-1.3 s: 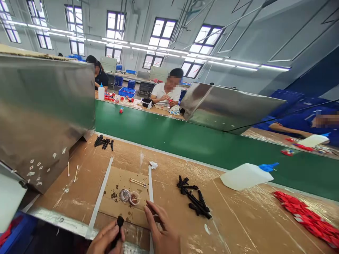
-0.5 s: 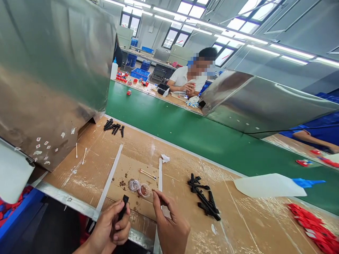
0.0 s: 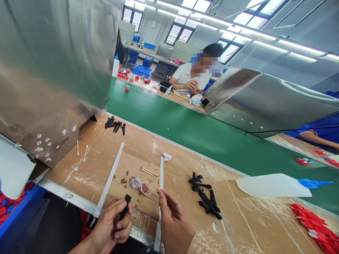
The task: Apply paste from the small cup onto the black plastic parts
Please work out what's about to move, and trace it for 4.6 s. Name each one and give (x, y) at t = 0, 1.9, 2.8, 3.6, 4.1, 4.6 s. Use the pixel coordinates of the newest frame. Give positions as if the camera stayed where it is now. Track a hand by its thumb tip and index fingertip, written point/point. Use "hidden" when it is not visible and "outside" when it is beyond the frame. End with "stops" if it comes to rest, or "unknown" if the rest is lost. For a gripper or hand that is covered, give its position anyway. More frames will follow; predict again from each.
cotton swab: (153, 190) (136, 200) (136, 201) (135, 202) (135, 202) (144, 200)
right hand: (160, 195)/(161, 192) (141, 206)/(142, 201) (142, 208)/(142, 204) (141, 209)/(140, 205) (142, 209)/(141, 205) (152, 206)/(153, 202)

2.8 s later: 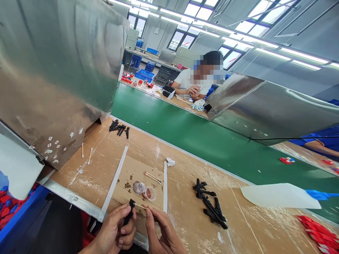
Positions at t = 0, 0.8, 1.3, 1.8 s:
cotton swab: (141, 206) (140, 208) (141, 208) (149, 205)
right hand: (147, 213)/(148, 209) (147, 215)/(146, 210) (148, 215)/(147, 210) (158, 212)/(158, 208)

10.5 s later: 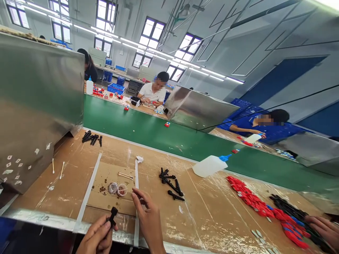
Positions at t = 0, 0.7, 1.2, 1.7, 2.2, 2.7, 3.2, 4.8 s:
cotton swab: (129, 190) (123, 187) (126, 188) (128, 189) (120, 198) (114, 201) stops
black plastic part: (112, 218) (105, 210) stops
left hand: (110, 219)/(114, 228) (103, 205)/(110, 216) (104, 204)/(109, 216) (105, 203)/(110, 215) (104, 204)/(109, 215) (104, 205)/(110, 216) stops
right hand: (134, 195)/(132, 190) (125, 190)/(125, 187) (133, 192)/(134, 189) (132, 193)/(134, 190) (126, 202)/(128, 198) (120, 204)/(120, 199) (119, 207)/(120, 201) (122, 206)/(124, 202)

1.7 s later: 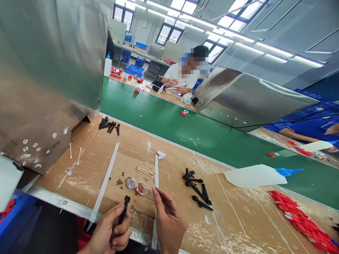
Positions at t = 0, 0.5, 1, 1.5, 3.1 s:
cotton swab: (148, 188) (141, 199) (134, 201) stops
right hand: (154, 194)/(156, 190) (148, 206)/(151, 202) (141, 206)/(142, 202) (140, 209)/(141, 204) (143, 209)/(145, 205)

